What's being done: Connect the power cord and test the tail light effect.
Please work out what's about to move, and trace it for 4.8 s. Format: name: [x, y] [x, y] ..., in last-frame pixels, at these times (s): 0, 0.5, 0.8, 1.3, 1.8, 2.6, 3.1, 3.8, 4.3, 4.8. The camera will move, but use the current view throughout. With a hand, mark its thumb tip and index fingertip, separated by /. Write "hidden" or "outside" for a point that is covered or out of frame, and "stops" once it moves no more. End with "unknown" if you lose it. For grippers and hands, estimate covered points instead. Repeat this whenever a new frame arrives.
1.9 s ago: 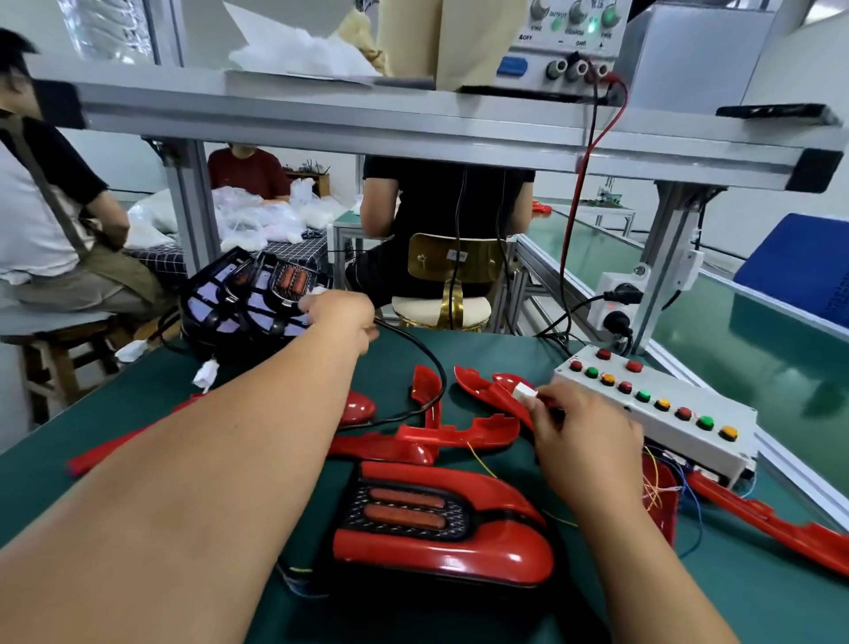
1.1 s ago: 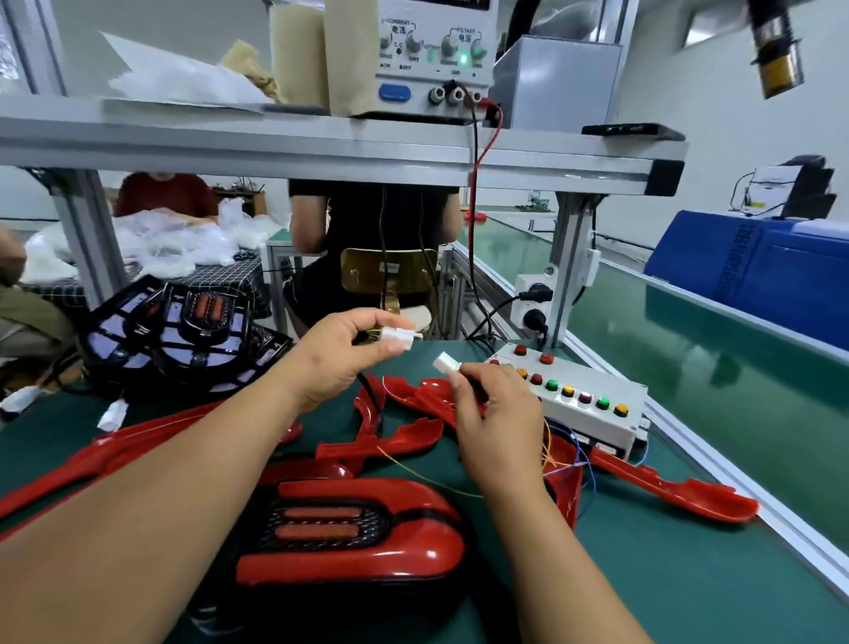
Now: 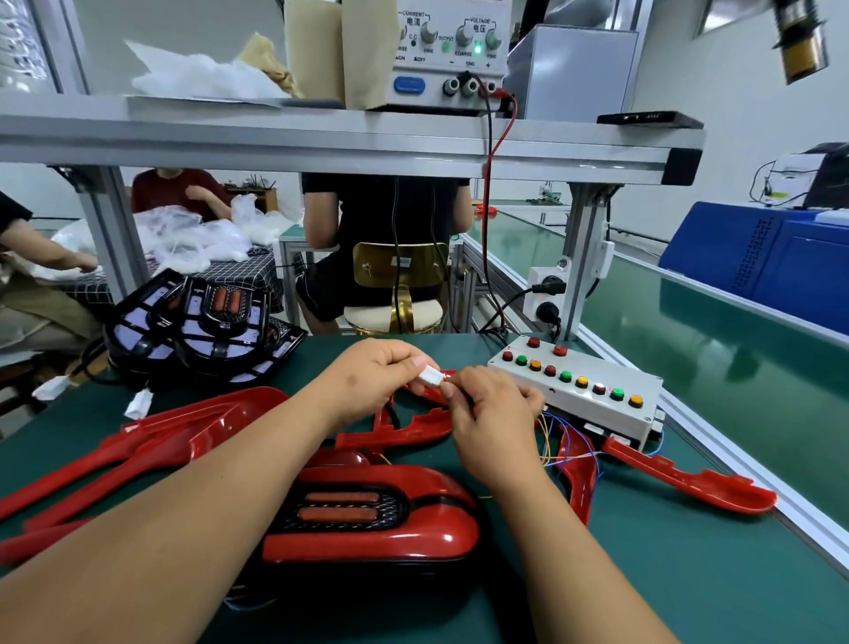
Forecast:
red and black assembled tail light: [367, 520] [367, 520] [370, 522] [365, 518] [348, 465] stops
white test connector with colored wires: [435, 378] [410, 406] [457, 381] [395, 364] stops
left hand: [422, 359]/[438, 371] [342, 350]/[357, 338] [287, 436]/[291, 469] [299, 457]/[322, 453] [280, 430]/[299, 411] [284, 428]/[300, 409] stops
right hand: [447, 378]/[451, 398] [437, 394]/[431, 399] [507, 388]/[514, 369] [455, 383]/[504, 340] [445, 384]/[493, 347] [444, 386]/[489, 341] [441, 392]/[480, 337] [436, 394]/[485, 352] [516, 384]/[590, 354] [528, 407]/[598, 372]

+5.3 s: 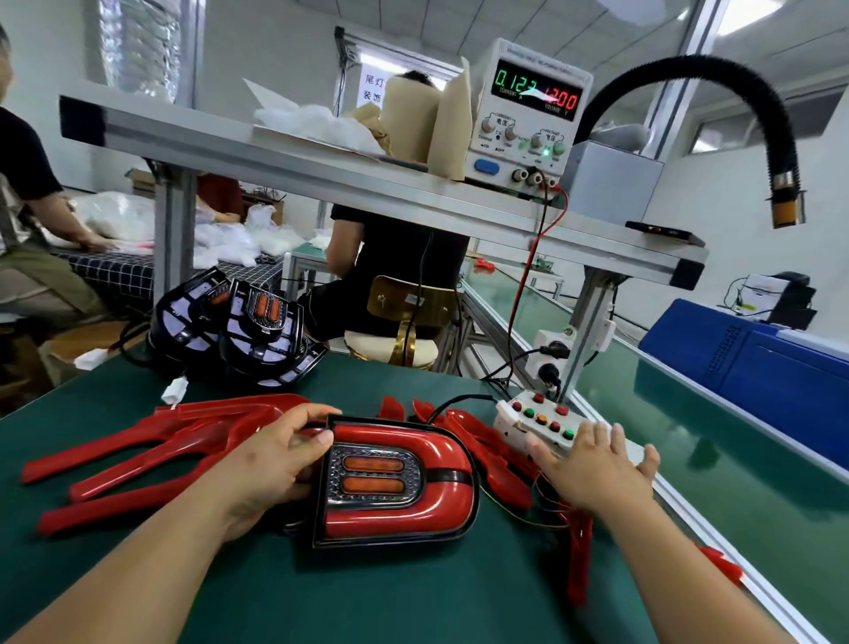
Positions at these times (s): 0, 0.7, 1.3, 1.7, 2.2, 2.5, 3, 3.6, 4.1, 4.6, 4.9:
red and black assembled tail light: [395, 481] [396, 482] [395, 482] [394, 482] [393, 479] [396, 481] [395, 479] [400, 489] [400, 489] [384, 485] [378, 484]
white test connector with colored wires: [507, 410] [507, 410] [507, 410] [507, 410] [507, 410] [503, 403] [506, 397] [549, 407] [533, 413] [510, 439] [498, 452]
left hand: [330, 435]/[346, 419] [329, 435]/[346, 418] [329, 431]/[346, 415] [327, 433]/[347, 416] [327, 432]/[347, 416] [332, 432]/[349, 417] [336, 434]/[349, 418] [483, 396]/[500, 361] [491, 410]/[501, 402] [367, 339]/[364, 331] [271, 445]/[285, 434]
right hand: [528, 431]/[586, 417] [487, 424]/[536, 412] [476, 410]/[521, 394] [473, 412]/[515, 395] [476, 412]/[516, 395] [494, 407]/[515, 398] [509, 398]/[511, 397] [503, 415]/[510, 410] [498, 412]/[496, 405] [438, 429]/[438, 407] [408, 448]/[416, 412]

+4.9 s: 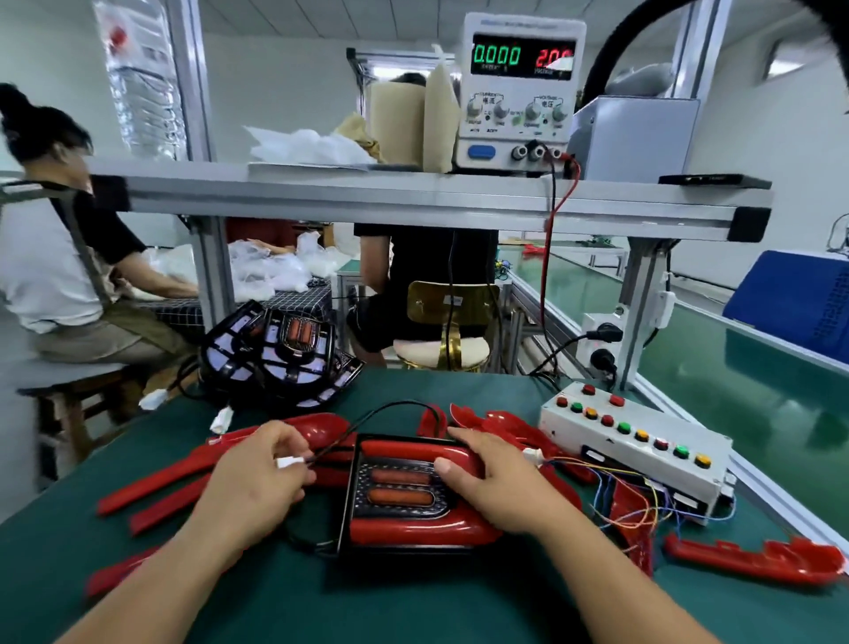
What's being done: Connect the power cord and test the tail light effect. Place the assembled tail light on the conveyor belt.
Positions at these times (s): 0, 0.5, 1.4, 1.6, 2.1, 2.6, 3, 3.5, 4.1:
red and black assembled tail light: [415, 497] [433, 477] [431, 421] [421, 431] [414, 437] [527, 274] outside outside outside
left hand: [299, 467]/[310, 456] [312, 473]/[334, 442] [412, 459]/[422, 418] [414, 464]/[421, 428] [401, 468]/[413, 439] [516, 300]/[535, 259] outside outside outside
right hand: [435, 459]/[445, 420] [453, 455]/[464, 427] [451, 417]/[449, 416] [445, 415]/[441, 422] [477, 401]/[440, 429] [602, 250]/[532, 299] outside outside outside

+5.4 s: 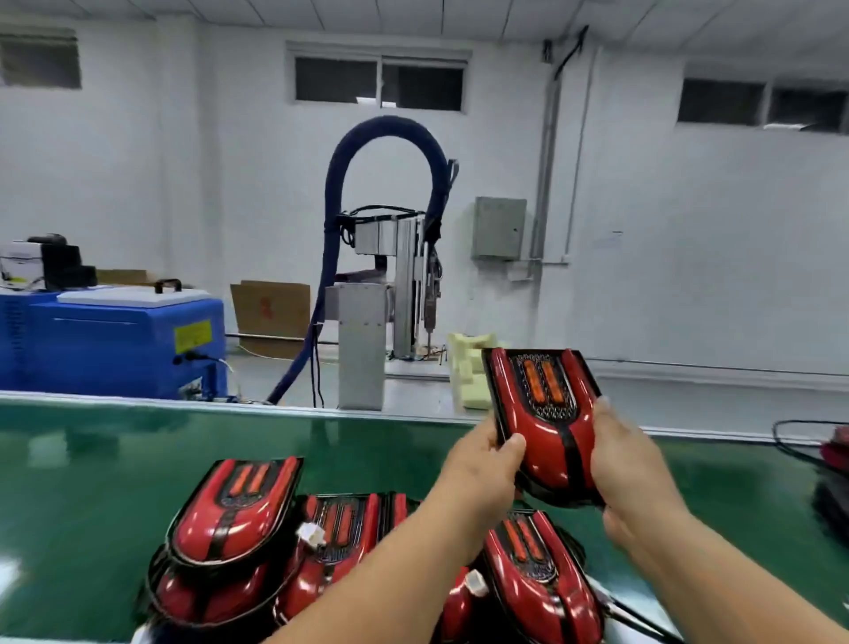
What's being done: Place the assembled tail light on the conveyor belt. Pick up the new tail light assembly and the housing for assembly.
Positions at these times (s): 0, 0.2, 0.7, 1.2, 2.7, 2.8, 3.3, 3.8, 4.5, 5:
red and black assembled tail light: [547, 418] [498, 473] [563, 394] [469, 477] [384, 510] [384, 510] hidden hidden hidden hidden
left hand: [517, 436]/[537, 424] [470, 490]/[487, 471] [535, 417]/[553, 392] [440, 509]/[419, 451] [413, 480]/[396, 446] [378, 458]/[366, 430] outside unknown
right hand: [594, 394]/[564, 417] [542, 454]/[511, 484] [619, 388]/[584, 403] [519, 466]/[505, 505] [465, 424]/[475, 437] [417, 406]/[419, 426] outside unknown

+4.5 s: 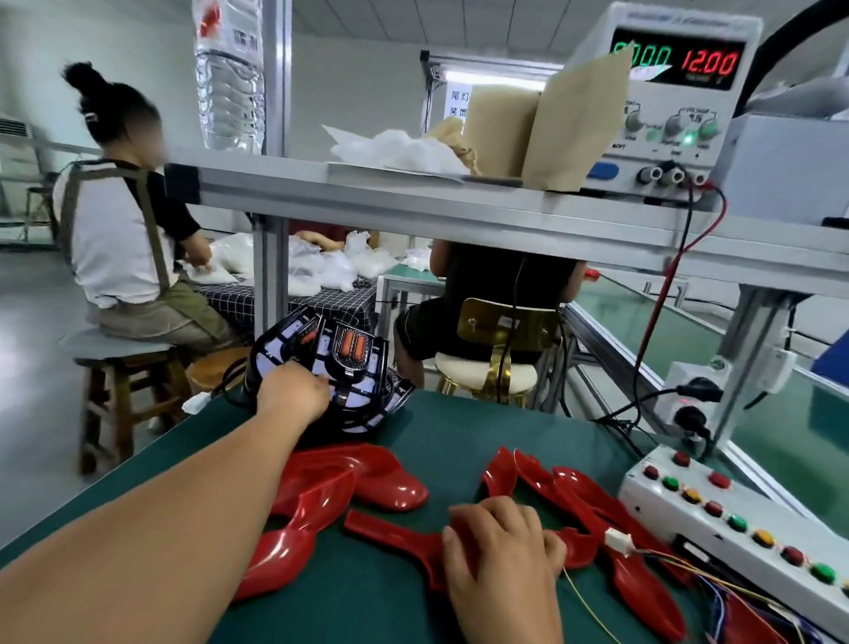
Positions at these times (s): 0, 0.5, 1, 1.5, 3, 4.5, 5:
black tail light base with LED boards: [345, 372] [368, 371] [507, 569] outside [460, 626] [469, 625] [460, 635]
red curved lens cover: [418, 544] [418, 544] hidden hidden [462, 499] [460, 496] [462, 506]
left hand: [318, 375]/[297, 392] [361, 431]/[355, 421] [331, 453]/[341, 495] [403, 504]/[412, 518] [383, 467]/[423, 475] [423, 499]/[416, 472] [438, 514]/[422, 495]
right hand: [433, 545]/[440, 523] [467, 496]/[469, 470] [566, 528]/[543, 519] [548, 532]/[535, 581] [512, 546]/[511, 521] [530, 561]/[520, 530] [529, 543]/[499, 527]

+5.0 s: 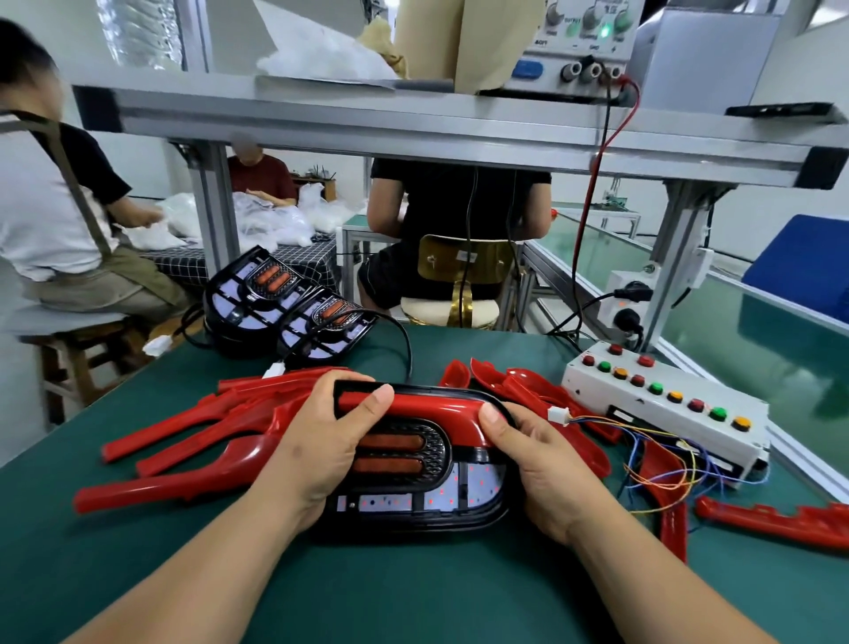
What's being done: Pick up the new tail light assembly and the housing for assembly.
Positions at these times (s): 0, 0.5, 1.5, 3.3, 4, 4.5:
black tail light base with LED boards: [411, 459] [410, 455] [417, 451] [411, 408] [421, 404] [408, 391]
red curved lens cover: [427, 409] [429, 407] [433, 405] [417, 364] [434, 360] [417, 344]
red curved lens cover: hidden hidden hidden [516, 389] [433, 442] [428, 421]
left hand: [394, 390]/[382, 384] [393, 380]/[379, 376] [376, 377]/[389, 391] [370, 389]/[366, 386] [383, 381]/[381, 369] [385, 388]/[372, 357]
right hand: [477, 409]/[454, 408] [476, 405]/[457, 405] [484, 401]/[455, 412] [572, 358]/[553, 344] [488, 395]/[503, 404] [475, 404]/[491, 379]

